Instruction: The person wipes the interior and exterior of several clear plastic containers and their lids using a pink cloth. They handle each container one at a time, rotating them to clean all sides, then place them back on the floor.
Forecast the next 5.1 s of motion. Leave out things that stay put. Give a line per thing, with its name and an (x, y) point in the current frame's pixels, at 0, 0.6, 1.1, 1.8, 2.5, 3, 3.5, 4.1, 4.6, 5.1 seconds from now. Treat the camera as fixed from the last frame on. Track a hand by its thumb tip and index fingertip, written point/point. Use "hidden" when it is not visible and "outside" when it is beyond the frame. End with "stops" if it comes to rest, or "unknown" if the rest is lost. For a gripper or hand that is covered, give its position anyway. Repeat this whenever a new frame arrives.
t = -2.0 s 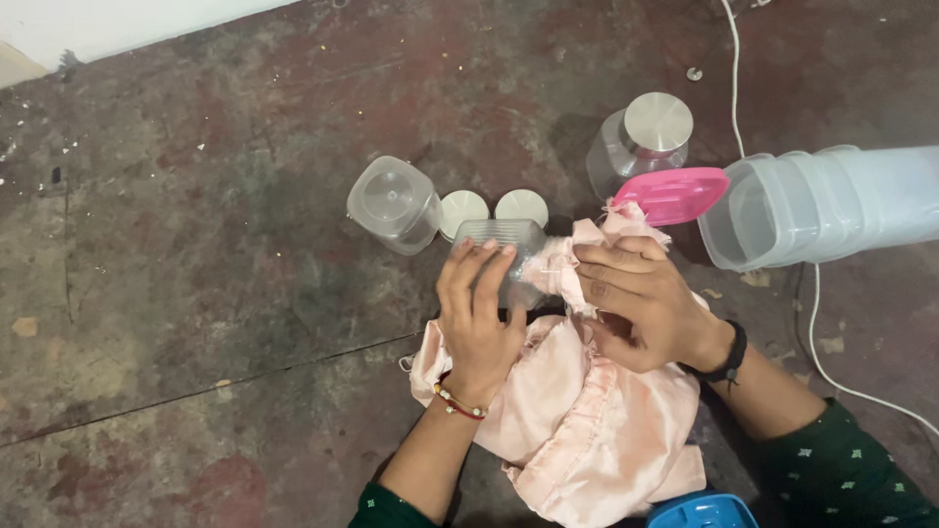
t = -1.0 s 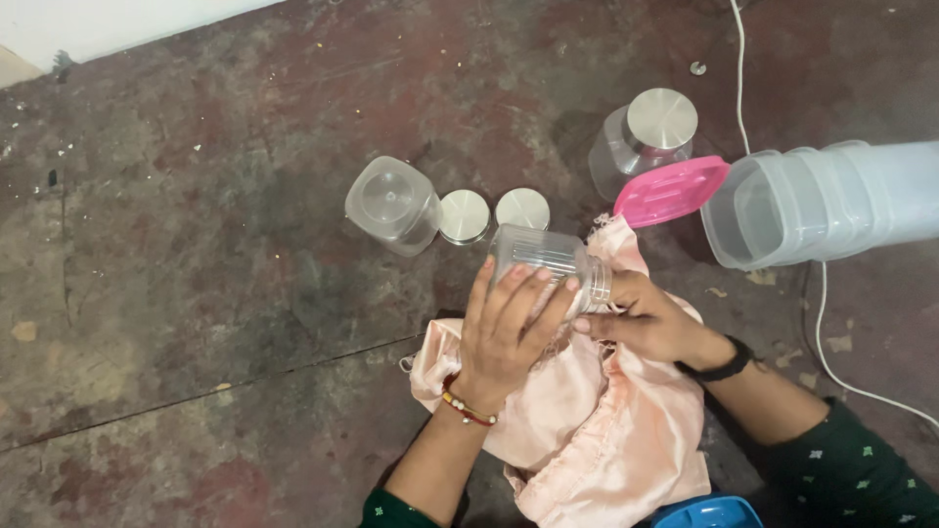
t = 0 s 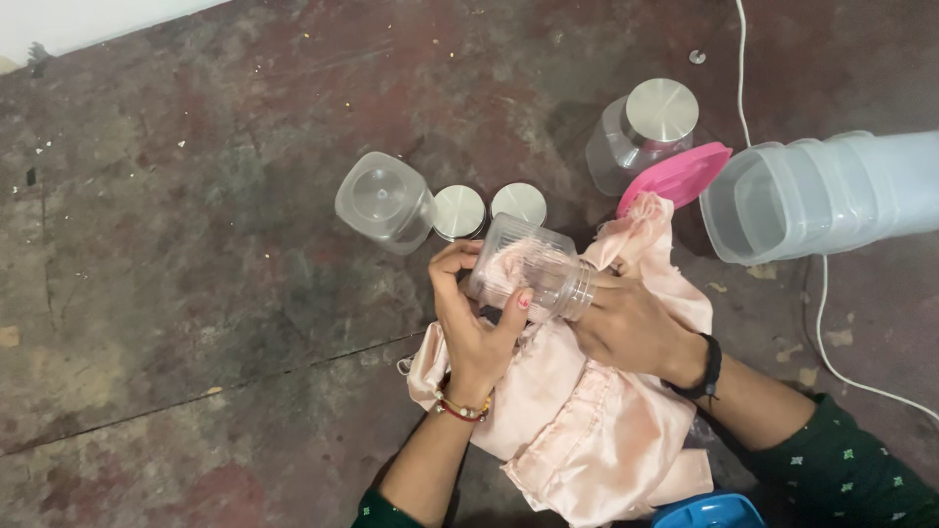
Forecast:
clear ribbed plastic jar: (530, 268) (540, 268) (555, 259) (541, 264) (542, 267) (536, 267) (527, 265) (539, 263) (516, 256) (518, 260)
left hand: (530, 293)/(477, 259) (543, 312)/(481, 252) (539, 313)/(490, 218) (536, 309)/(487, 223) (536, 322)/(490, 220) (525, 316)/(484, 215) (524, 297)/(493, 225) (544, 310)/(492, 224) (522, 293)/(469, 225) (521, 300)/(475, 230)
right hand: (579, 318)/(543, 293) (587, 328)/(557, 307) (581, 314)/(567, 293) (569, 324)/(550, 312) (583, 332)/(551, 302) (581, 328)/(554, 301) (583, 329)/(561, 311) (589, 319)/(559, 295) (633, 267)/(625, 233) (624, 276)/(611, 238)

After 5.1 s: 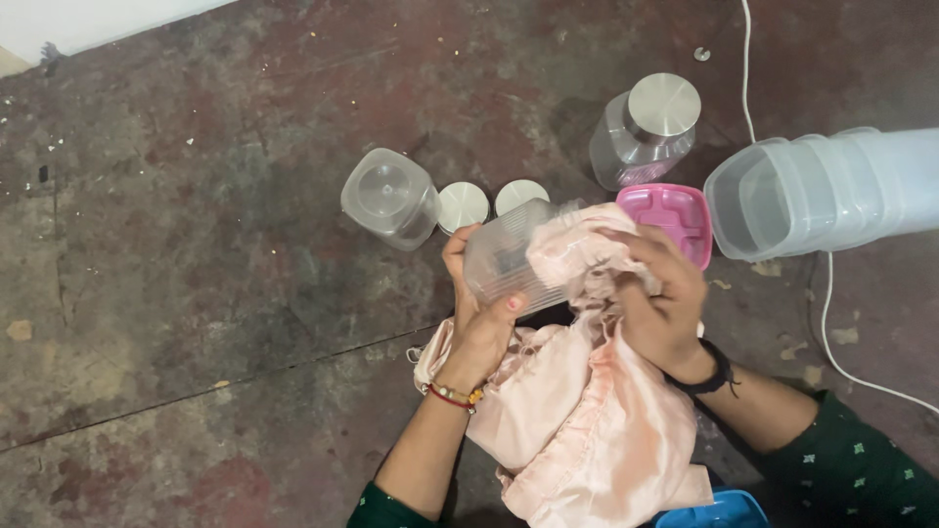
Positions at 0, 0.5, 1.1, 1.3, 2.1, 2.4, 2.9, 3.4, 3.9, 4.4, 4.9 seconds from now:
clear ribbed plastic jar: (521, 258) (532, 254) (599, 296) (562, 273) (522, 250) (524, 249) (522, 251) (521, 254) (529, 266) (538, 260) (540, 254)
pink satin cloth: (594, 384) (594, 383) (590, 404) (592, 404) (587, 403) (589, 400) (589, 400) (588, 400) (588, 399) (589, 398) (595, 392)
left hand: (523, 297)/(478, 228) (495, 282)/(507, 227) (592, 357)/(568, 249) (564, 338)/(543, 234) (532, 306)/(527, 253) (522, 305)/(535, 255) (526, 305)/(528, 250) (565, 305)/(517, 230) (564, 295)/(490, 233) (565, 297)/(489, 230) (546, 288)/(497, 227)
right hand: (627, 274)/(615, 236) (638, 267)/(634, 248) (663, 253)/(655, 230) (628, 262)/(608, 244) (584, 330)/(581, 315) (587, 315)/(592, 300) (586, 311)/(586, 296) (607, 291)/(605, 269) (597, 309)/(597, 290) (589, 317)/(593, 301) (651, 278)/(676, 250)

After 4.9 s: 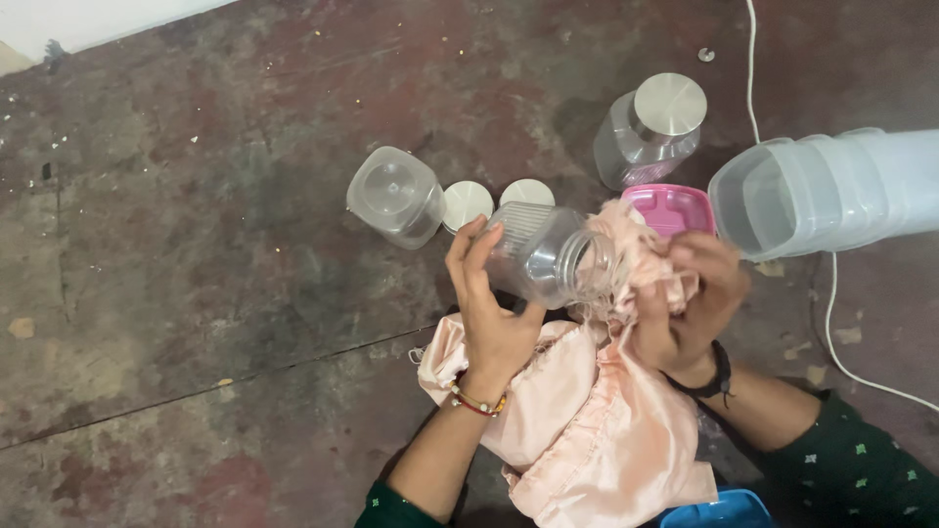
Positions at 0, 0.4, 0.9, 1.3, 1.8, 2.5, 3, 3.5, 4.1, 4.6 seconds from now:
clear ribbed plastic jar: (540, 254) (513, 245) (531, 252) (538, 247) (551, 243) (548, 247) (548, 253) (554, 255) (446, 269) (418, 240)
left hand: (546, 288)/(497, 227) (524, 277)/(483, 228) (514, 283)/(518, 242) (530, 266)/(474, 241) (523, 295)/(493, 209) (530, 298)/(490, 209) (539, 301)/(494, 217) (557, 308)/(480, 227) (491, 296)/(361, 287) (448, 266)/(362, 225)
right hand: (650, 279)/(676, 251) (563, 326)/(559, 280) (593, 319)/(568, 288) (590, 319)/(559, 276) (604, 296)/(577, 271) (585, 307)/(577, 276) (595, 304)/(582, 279) (599, 277)/(608, 237) (602, 263)/(600, 228) (598, 265)/(596, 231)

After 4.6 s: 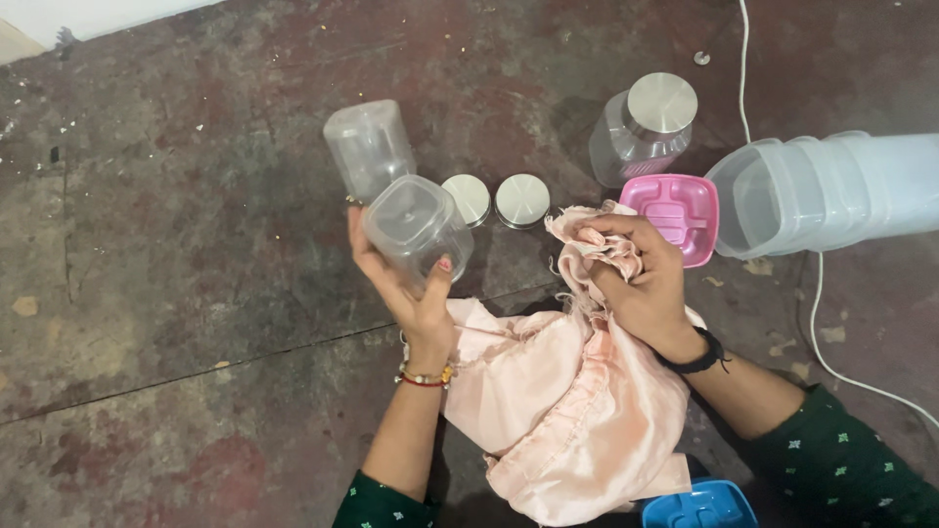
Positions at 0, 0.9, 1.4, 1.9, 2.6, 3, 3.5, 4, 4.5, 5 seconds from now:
clear ribbed plastic jar: (418, 230) (424, 228) (433, 248) stops
clear square plastic jar: (370, 150) (370, 150) (370, 150) (360, 88) (407, 138) (396, 140) stops
pink satin cloth: (582, 378) (577, 381) (557, 372) (545, 343) (554, 357) (572, 377) (591, 402) (591, 390) (578, 380) (589, 375)
left hand: (447, 257)/(364, 215) (466, 259)/(382, 219) (353, 200)/(327, 185) (399, 126)/(318, 88) (437, 193)/(373, 147) (357, 257)/(300, 244) (562, 276)/(560, 226) (560, 272)/(551, 223) (561, 271)/(556, 222) (569, 273)/(567, 216)
right hand: (594, 261)/(593, 226) (595, 269)/(585, 231) (575, 254)/(571, 216) (534, 211)/(537, 169) (539, 211)/(545, 169) (576, 246)/(580, 200) (593, 240)/(599, 198) (594, 237)/(597, 196) (598, 232)/(646, 167) (623, 195)/(730, 132)

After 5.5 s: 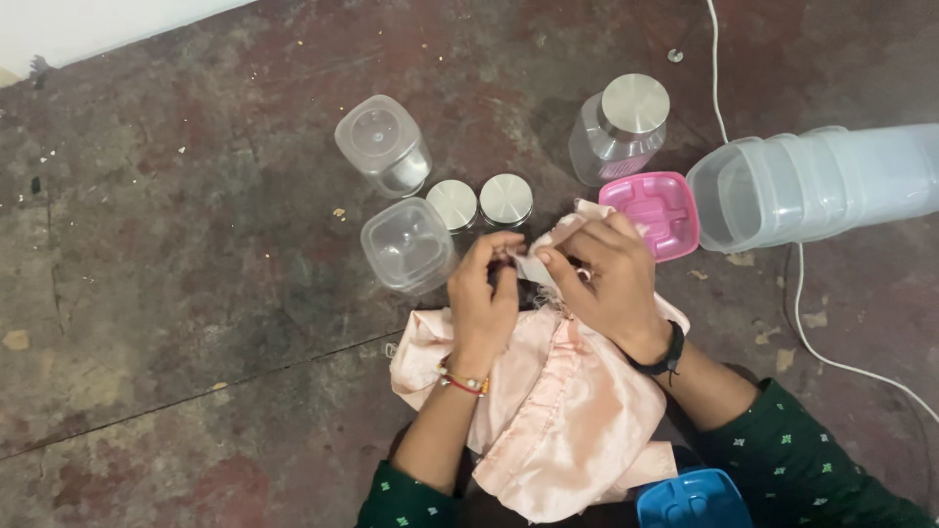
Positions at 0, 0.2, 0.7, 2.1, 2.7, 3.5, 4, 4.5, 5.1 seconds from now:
clear ribbed plastic jar: (409, 246) (409, 246) (393, 234) (475, 122) (463, 114) stops
clear plastic jar: (615, 138) (615, 138) (615, 138) (615, 138) (615, 138) (615, 138) (615, 138) (614, 142) (534, 216)
round silver metal lid: (635, 104) (635, 104) (635, 104) (635, 104) (635, 104) (635, 104) (635, 104) (631, 109) (581, 219)
round silver metal lid: (450, 205) (450, 205) (446, 203) (457, 227) (457, 227) (418, 210) (408, 210) stops
round silver metal lid: (505, 199) (505, 199) (501, 191) (508, 215) (488, 185) (472, 188) stops
pink satin cloth: (555, 381) (547, 378) (526, 374) (526, 374) (526, 374) (526, 374) (545, 382) (584, 379) (566, 398)
left hand: (505, 266)/(513, 237) (499, 262)/(501, 238) (460, 255)/(346, 253) (430, 176)/(334, 92) (427, 184)/(332, 77) (435, 228)/(414, 198) (522, 219)/(509, 178) (619, 183)/(565, 98) (553, 258)/(506, 208)
right hand: (545, 255)/(553, 246) (522, 241)/(536, 231) (460, 242)/(436, 184) (494, 248)/(508, 174) (466, 168)/(511, 102) (490, 225)/(502, 196) (529, 292)/(544, 235) (604, 249)/(602, 228) (590, 256)/(626, 201)

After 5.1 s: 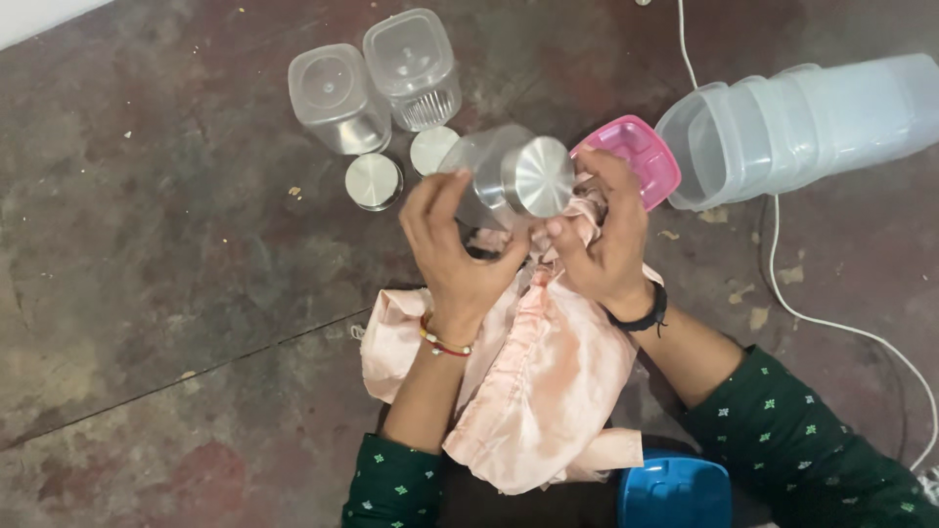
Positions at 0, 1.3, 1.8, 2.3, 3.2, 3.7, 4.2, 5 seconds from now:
clear plastic jar: (493, 177) (483, 202) (473, 198) (440, 189) stops
round silver metal lid: (540, 176) (537, 208) (531, 200) (538, 224) (523, 204) (525, 212) (522, 217) (539, 212)
pink satin cloth: (528, 359) (525, 400) (526, 391) (523, 397) stops
blue square plastic lid: (675, 496) (675, 496) (675, 496) (675, 496) (675, 496) (675, 496) (686, 492) (581, 313)
left hand: (519, 221)/(461, 170) (499, 243)/(488, 207) (502, 241)/(475, 199) (476, 218)/(391, 183) (479, 224)/(399, 173) (503, 253)/(424, 220) (686, 494)/(663, 444) (558, 319)/(535, 296)
right hand: (553, 215)/(587, 154) (512, 243)/(542, 162) (542, 236)/(516, 219) (520, 251)/(536, 182) (515, 239)/(535, 170) (512, 244)/(529, 170) (509, 247)/(526, 174) (532, 251)/(539, 169)

